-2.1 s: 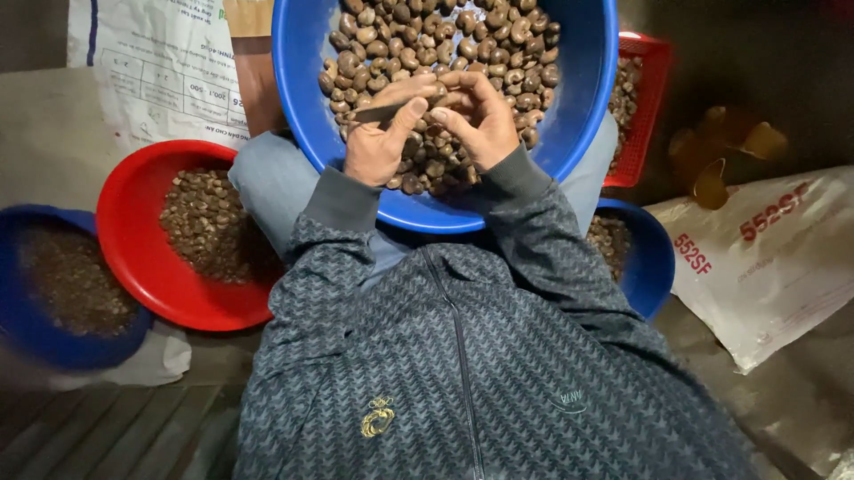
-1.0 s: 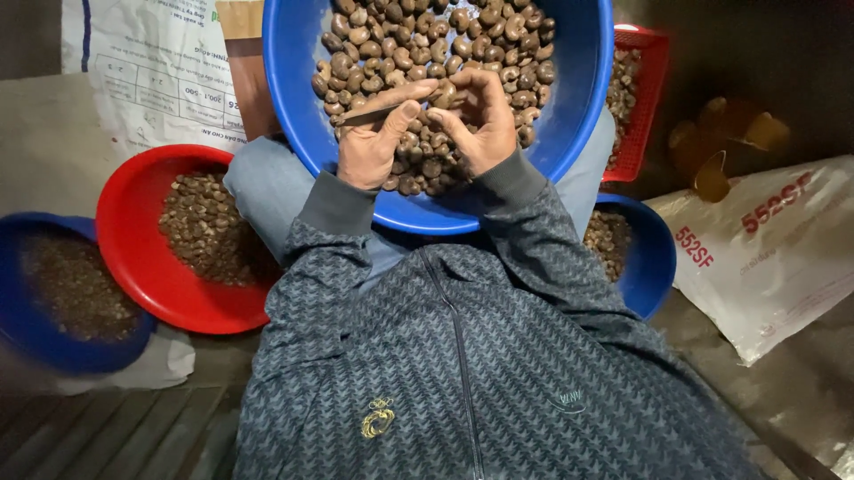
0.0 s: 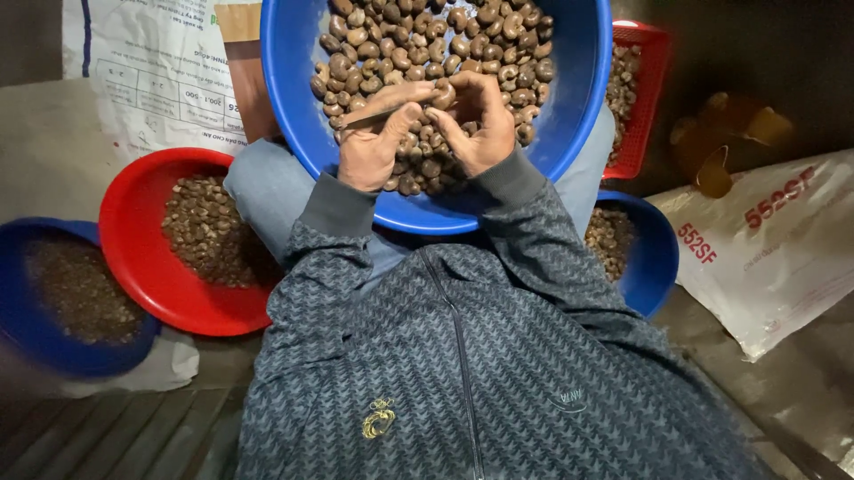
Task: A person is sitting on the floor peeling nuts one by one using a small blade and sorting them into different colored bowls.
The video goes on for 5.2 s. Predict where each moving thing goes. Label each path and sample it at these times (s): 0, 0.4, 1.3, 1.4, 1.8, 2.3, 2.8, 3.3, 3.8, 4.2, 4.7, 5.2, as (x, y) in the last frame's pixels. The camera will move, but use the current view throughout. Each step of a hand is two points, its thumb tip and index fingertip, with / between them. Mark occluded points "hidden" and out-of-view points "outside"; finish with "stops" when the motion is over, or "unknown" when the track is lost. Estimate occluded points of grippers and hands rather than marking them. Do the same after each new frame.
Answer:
small dark metal blade: (376, 116) (378, 118) (381, 119) (380, 118) (370, 102) (368, 105) (361, 103) (368, 103) (366, 107) (368, 108) stops
brown cashew nut: (443, 95) (437, 102) (448, 106) (480, 108) hidden hidden hidden hidden hidden hidden hidden hidden
left hand: (419, 111)/(426, 94) (421, 114)/(431, 99) (425, 115)/(432, 96) (420, 111)/(430, 89) (402, 93)/(405, 76) (400, 96)/(404, 80) (391, 94)/(394, 82) (399, 98)/(403, 83) (406, 95)/(411, 77) (409, 100)/(417, 86) (415, 106)/(423, 92) (414, 105)/(424, 90)
right hand: (432, 114)/(454, 81) (429, 117)/(447, 83) (459, 121)/(444, 88) (480, 126)/(468, 87) (640, 176)/(647, 158) (642, 179)/(657, 162) (470, 75)/(473, 51) (465, 72)/(473, 61) (433, 95)/(428, 81) (427, 104)/(425, 61) (439, 98)/(429, 57) (428, 104)/(422, 61)

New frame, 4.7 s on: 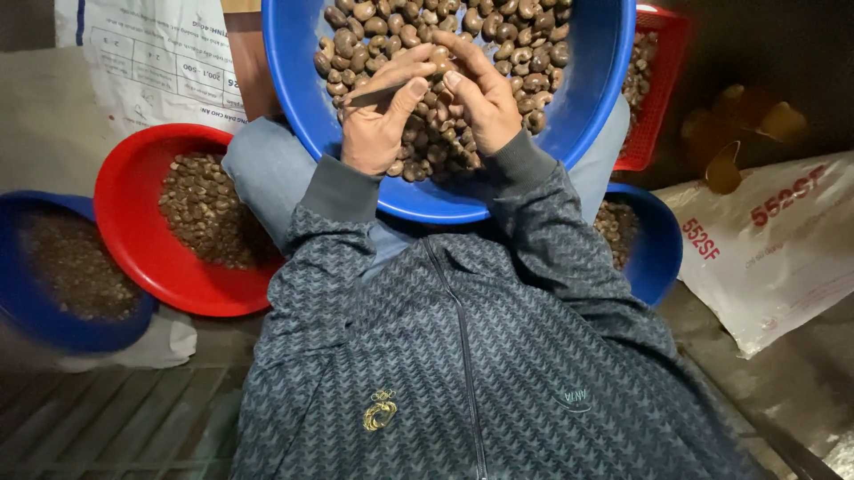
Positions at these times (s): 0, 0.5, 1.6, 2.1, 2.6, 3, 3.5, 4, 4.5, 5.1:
small dark metal blade: (379, 93) (379, 95) (375, 88) (377, 89) (385, 95) (382, 96) (382, 95) (381, 95) (373, 91) (356, 83)
left hand: (426, 89)/(435, 73) (425, 88)/(436, 71) (415, 79)/(421, 59) (418, 84)/(423, 62) (426, 89)/(438, 68) (427, 89)/(433, 67) (428, 93)/(435, 68) (422, 92)/(426, 64) (408, 83)/(411, 61) (390, 71)/(391, 52)
right hand: (451, 81)/(442, 35) (439, 87)/(435, 40) (426, 95)/(440, 54) (445, 86)/(433, 59) (456, 80)/(438, 55) (442, 87)/(436, 68) (444, 85)/(447, 61) (445, 91)/(453, 65) (635, 161)/(650, 155) (661, 173)/(686, 159)

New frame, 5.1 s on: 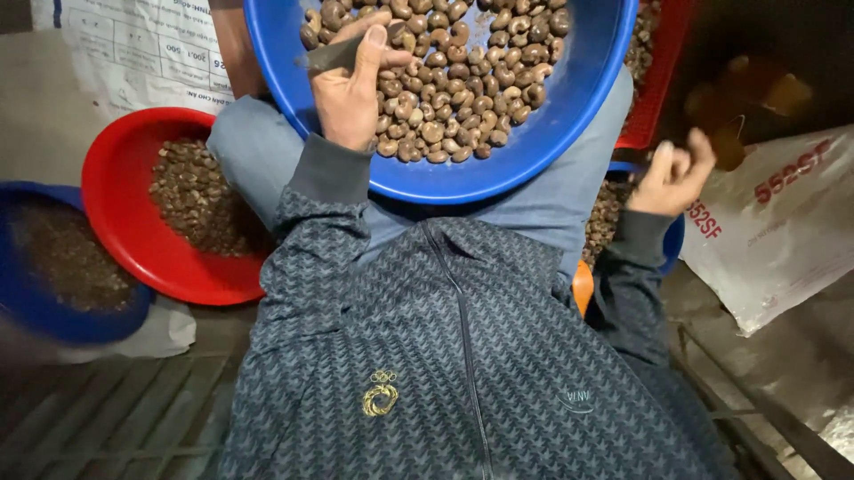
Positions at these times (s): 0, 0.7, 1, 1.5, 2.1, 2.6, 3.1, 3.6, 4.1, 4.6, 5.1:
small dark metal blade: (343, 53) (304, 55) (320, 52) (342, 52) (357, 57) (361, 67) (346, 62) (352, 67) (358, 63) (366, 67) (364, 67)
brown cashew nut: hidden hidden hidden hidden (412, 39) (423, 39) (422, 43) (427, 47) stops
left hand: (379, 39)/(380, 18) (335, 33)/(336, 14) (353, 36)/(354, 17) (374, 40)/(375, 23) (394, 42)/(396, 22) (410, 60)/(419, 40) (391, 53)/(399, 26) (398, 56)/(407, 33) (403, 54)/(410, 34) stops
right hand: (668, 149)/(695, 134) (367, 134)/(355, 103) (409, 73)/(405, 4) (452, 48)/(447, 27) (423, 44)/(421, 27) (431, 55)/(424, 27) (427, 61)/(431, 35) (426, 68)/(439, 36) (434, 61)/(433, 30) (431, 66)/(434, 20) (421, 76)/(431, 32)

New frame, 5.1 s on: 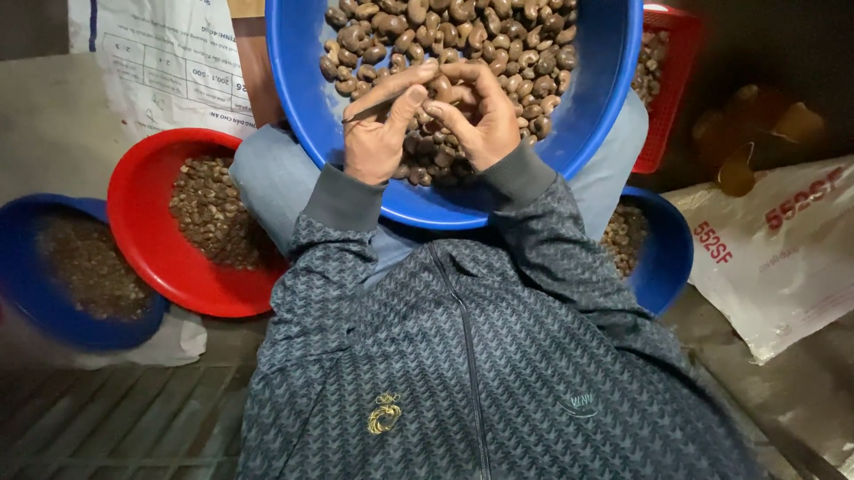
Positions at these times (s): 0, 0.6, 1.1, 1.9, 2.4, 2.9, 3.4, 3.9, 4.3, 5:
small dark metal blade: (382, 104) (381, 105) (371, 95) (375, 97) (367, 93) (380, 99) (372, 98) (372, 98) (374, 110) (365, 104)
brown cashew nut: (439, 87) (444, 84) (627, 113) hidden hidden hidden hidden hidden hidden hidden
left hand: (424, 96)/(429, 73) (425, 101)/(431, 80) (406, 89)/(410, 69) (408, 89)/(413, 71) (399, 82)/(406, 68) (419, 87)/(427, 69) (413, 90)/(422, 67) (409, 85)/(422, 67) (422, 105)/(430, 84) (410, 92)/(418, 68)
right hand: (434, 110)/(443, 71) (447, 98)/(450, 68) (616, 129)/(634, 95) (537, 99)/(548, 71) (452, 112)/(460, 98) (442, 90)/(441, 54) (438, 105)/(441, 59) (438, 108)/(444, 61) (450, 103)/(452, 56) (450, 102)/(448, 56)

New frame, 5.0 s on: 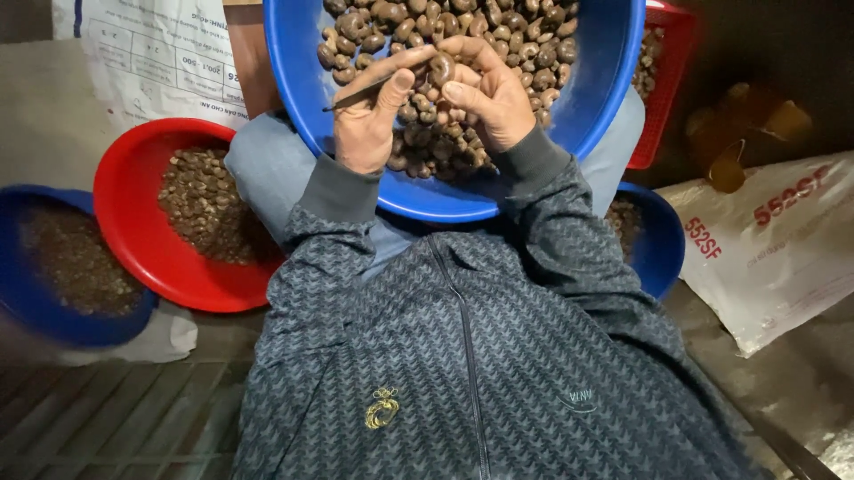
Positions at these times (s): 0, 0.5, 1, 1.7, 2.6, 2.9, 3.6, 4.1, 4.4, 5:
small dark metal blade: (363, 93) (369, 90) (380, 94) (378, 91) (378, 93) (374, 94) (368, 95) (375, 86) (384, 83) (377, 79)
left hand: (411, 81)/(419, 56) (414, 77)/(420, 51) (425, 80)/(424, 58) (424, 83)/(432, 61) (424, 86)/(429, 60) (415, 84)/(419, 62) (401, 86)/(408, 71) (403, 80)/(411, 65) (413, 80)/(419, 64) (411, 76)/(419, 59)
right hand: (450, 93)/(449, 44) (444, 90)/(444, 43) (424, 101)/(433, 58) (451, 78)/(439, 52) (478, 60)/(448, 65) (638, 90)/(618, 77) (660, 170)/(679, 151) (487, 97)/(484, 89) (463, 98)/(468, 85) (440, 74)/(448, 39)

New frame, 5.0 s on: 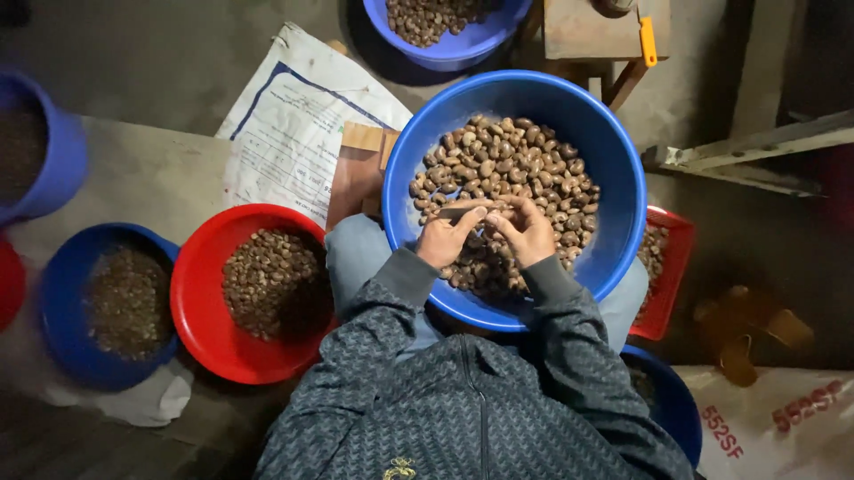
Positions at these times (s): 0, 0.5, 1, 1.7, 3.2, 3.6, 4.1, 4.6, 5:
small dark metal blade: (455, 212) (453, 220) (451, 219) (457, 222) (450, 204) (447, 204) (439, 221) (435, 212) (440, 210)
left hand: (480, 214)/(486, 206) (477, 218)/(486, 215) (480, 217)/(488, 212) (483, 223)/(492, 215) (476, 205)/(486, 195) (476, 205)/(486, 195) (467, 219)/(477, 210) (463, 207)/(470, 196) (468, 208)/(476, 198)
right hand: (494, 220)/(502, 202) (487, 227)/(505, 213) (484, 230)/(508, 217) (484, 229)/(501, 212) (496, 212)/(508, 198) (502, 209)/(505, 195) (488, 225)/(496, 204) (476, 219)/(490, 203) (479, 216)/(495, 203)

